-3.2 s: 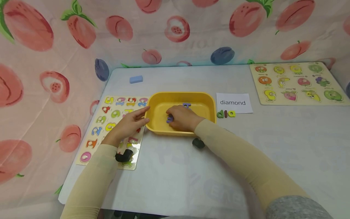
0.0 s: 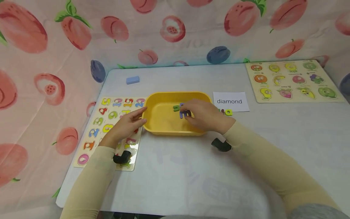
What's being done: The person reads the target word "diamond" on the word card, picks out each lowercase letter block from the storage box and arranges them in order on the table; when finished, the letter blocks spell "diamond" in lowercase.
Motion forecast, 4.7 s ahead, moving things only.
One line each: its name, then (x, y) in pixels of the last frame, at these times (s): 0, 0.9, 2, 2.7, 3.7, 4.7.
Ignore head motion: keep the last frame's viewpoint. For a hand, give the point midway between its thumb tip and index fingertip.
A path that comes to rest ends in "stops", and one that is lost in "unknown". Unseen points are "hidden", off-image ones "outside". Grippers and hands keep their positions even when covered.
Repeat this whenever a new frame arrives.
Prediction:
purple letter m block: (185, 114) (224, 103) (239, 109) (238, 112) stops
right hand: (185, 117) (224, 104) (238, 109) (237, 112) stops

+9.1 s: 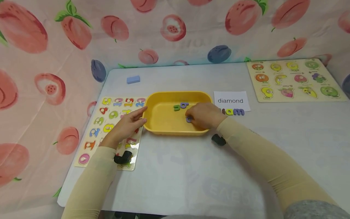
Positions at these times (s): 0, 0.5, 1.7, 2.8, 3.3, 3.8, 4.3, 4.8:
purple letter o block: (189, 119) (188, 120) (187, 118) (248, 106) (247, 109) (248, 111) (248, 111) hidden
right hand: (190, 120) (188, 121) (186, 119) (247, 106) (247, 110) (248, 112) (248, 112) (239, 103)

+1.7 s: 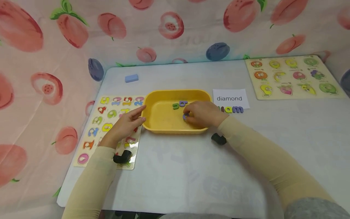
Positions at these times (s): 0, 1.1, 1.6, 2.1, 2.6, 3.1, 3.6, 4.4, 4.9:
purple letter o block: (186, 117) (247, 104) (246, 107) (247, 109) (247, 109) hidden hidden (248, 109) (248, 109)
right hand: (185, 117) (246, 104) (246, 108) (247, 110) (247, 110) (238, 101) (206, 104) (173, 113) (173, 113)

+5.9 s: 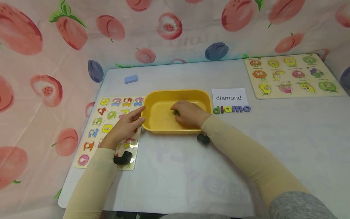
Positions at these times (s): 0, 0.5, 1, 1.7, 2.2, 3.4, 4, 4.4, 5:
green letter n block: (176, 113) (178, 113) (177, 112) (196, 100) (227, 99) (256, 104) (255, 106) stops
right hand: (174, 113) (177, 113) (175, 112) (195, 102) (226, 100) (253, 107) (252, 108) (252, 108) (236, 99)

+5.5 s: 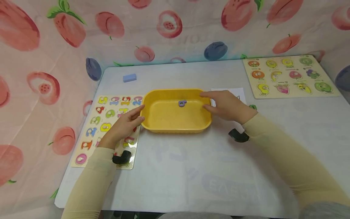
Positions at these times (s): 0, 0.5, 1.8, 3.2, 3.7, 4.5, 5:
purple letter d block: (182, 103) (182, 103) (182, 109) (181, 112) stops
right hand: (202, 102) (182, 110) stops

